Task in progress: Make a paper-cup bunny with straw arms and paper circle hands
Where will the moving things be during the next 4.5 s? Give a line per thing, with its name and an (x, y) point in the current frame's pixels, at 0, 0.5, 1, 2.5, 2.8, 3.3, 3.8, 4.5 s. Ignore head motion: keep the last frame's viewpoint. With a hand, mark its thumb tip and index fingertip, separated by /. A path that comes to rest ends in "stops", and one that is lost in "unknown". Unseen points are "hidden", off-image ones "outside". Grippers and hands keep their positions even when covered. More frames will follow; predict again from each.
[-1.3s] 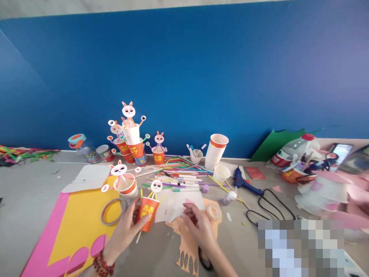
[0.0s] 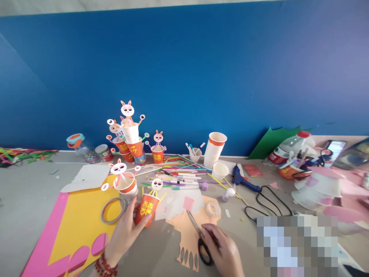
small pink paper piece: (188, 203) (188, 203) (188, 203) hidden hidden hidden hidden (188, 212)
right hand: (205, 232)/(202, 231) (202, 233)/(200, 236) (205, 242)/(202, 233) (205, 234)/(204, 238) (204, 233)/(204, 237) (199, 224)/(198, 224) (192, 210)/(188, 210) (194, 209)/(194, 215)

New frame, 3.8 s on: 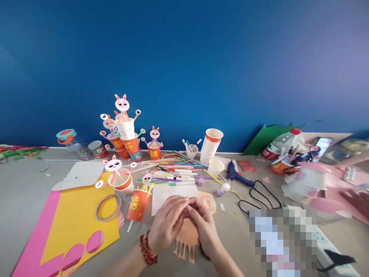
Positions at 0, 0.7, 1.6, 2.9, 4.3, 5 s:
black-handled scissors: (204, 248) (204, 248) (206, 229) (187, 227) (187, 232) (196, 229)
small pink paper piece: hidden (184, 207) (177, 198) (178, 200) (176, 198) (180, 208)
left hand: (182, 215)/(191, 202) (184, 207)/(180, 216) (178, 200)/(176, 208) (179, 203)/(179, 213) (174, 198)/(175, 209) (178, 202)/(177, 204)
right hand: (188, 205)/(185, 205) (190, 204)/(190, 210) (212, 242)/(214, 245) (184, 234)/(192, 243) (185, 242)/(195, 247) (194, 237)/(204, 242)

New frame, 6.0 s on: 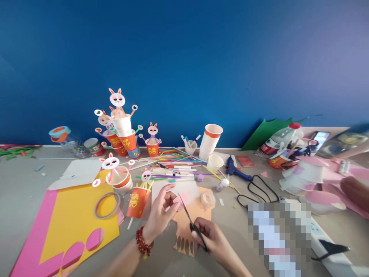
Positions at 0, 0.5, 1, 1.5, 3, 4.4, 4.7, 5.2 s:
black-handled scissors: (192, 225) (192, 225) (192, 212) (189, 219) stops
left hand: (179, 200)/(175, 186) (178, 200)/(175, 186) (176, 196)/(174, 187) (178, 198)/(178, 195) (182, 202)/(182, 192) (183, 205)/(180, 210) stops
right hand: (190, 231)/(199, 237) (190, 230)/(199, 236) (194, 219)/(200, 224) (190, 222)/(191, 220) (185, 200)/(186, 205) (185, 204)/(188, 212) stops

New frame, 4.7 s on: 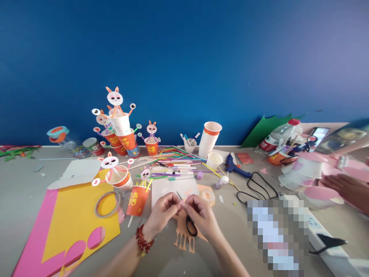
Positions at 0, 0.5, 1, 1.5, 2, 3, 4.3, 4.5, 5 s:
black-handled scissors: (189, 219) (189, 219) (189, 219) (191, 215) (194, 218) (195, 196) (181, 216) stops
small pink paper piece: (182, 204) (183, 205) (179, 201) (178, 199) (177, 198) (181, 200) (175, 198) stops
left hand: (183, 204)/(179, 207) (184, 204)/(179, 208) (181, 201)/(178, 206) (180, 200)/(177, 203) (176, 199)/(173, 203) (179, 201)/(177, 205) (176, 199)/(175, 202) stops
right hand: (184, 202)/(188, 210) (185, 203)/(187, 211) (191, 210)/(193, 213) (198, 221)/(200, 223) (195, 228)/(196, 228) (184, 202)/(189, 200) (178, 225)/(183, 228) (178, 224)/(184, 228) (180, 224)/(186, 230)

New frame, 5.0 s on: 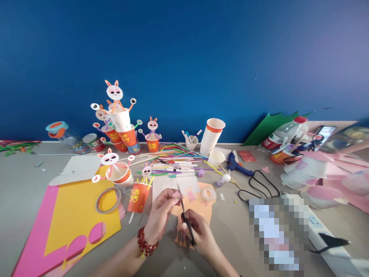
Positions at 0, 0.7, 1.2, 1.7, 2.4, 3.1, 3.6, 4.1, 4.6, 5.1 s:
black-handled scissors: (184, 215) (187, 216) (188, 216) (189, 217) (190, 218) (190, 219) (194, 210) (196, 196) (199, 194) (186, 215)
small pink paper piece: (177, 197) (177, 197) (177, 197) (177, 197) (176, 198) (174, 197) (176, 200) (182, 203) (181, 200) (176, 196)
right hand: (182, 222)/(187, 227) (184, 225)/(193, 229) (185, 225)/(194, 230) (186, 226)/(197, 230) (187, 229)/(199, 230) (186, 230)/(199, 231) (188, 220)/(196, 222) (181, 206)/(189, 200) (183, 200)/(189, 198) (182, 226)/(187, 228)

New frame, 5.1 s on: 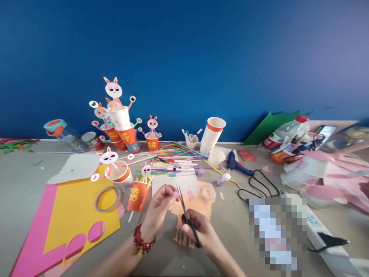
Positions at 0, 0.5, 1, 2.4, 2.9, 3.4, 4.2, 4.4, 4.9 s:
black-handled scissors: (185, 214) (184, 211) (186, 212) (191, 208) (193, 194) (196, 194) (195, 193) stops
small pink paper piece: (176, 195) (176, 196) (177, 196) (177, 199) (181, 201) (183, 201) (181, 201) (181, 200) (181, 198)
left hand: (177, 193)/(174, 199) (177, 195)/(176, 199) (178, 195)/(176, 200) (178, 197)/(174, 201) (183, 199)/(178, 204) (183, 200)/(181, 205) (183, 200)/(179, 205) (182, 199)/(180, 204) (181, 197)/(179, 204)
right hand: (182, 225)/(186, 227) (181, 222)/(187, 225) (182, 222)/(189, 226) (186, 218)/(194, 222) (181, 201)/(184, 204) stops

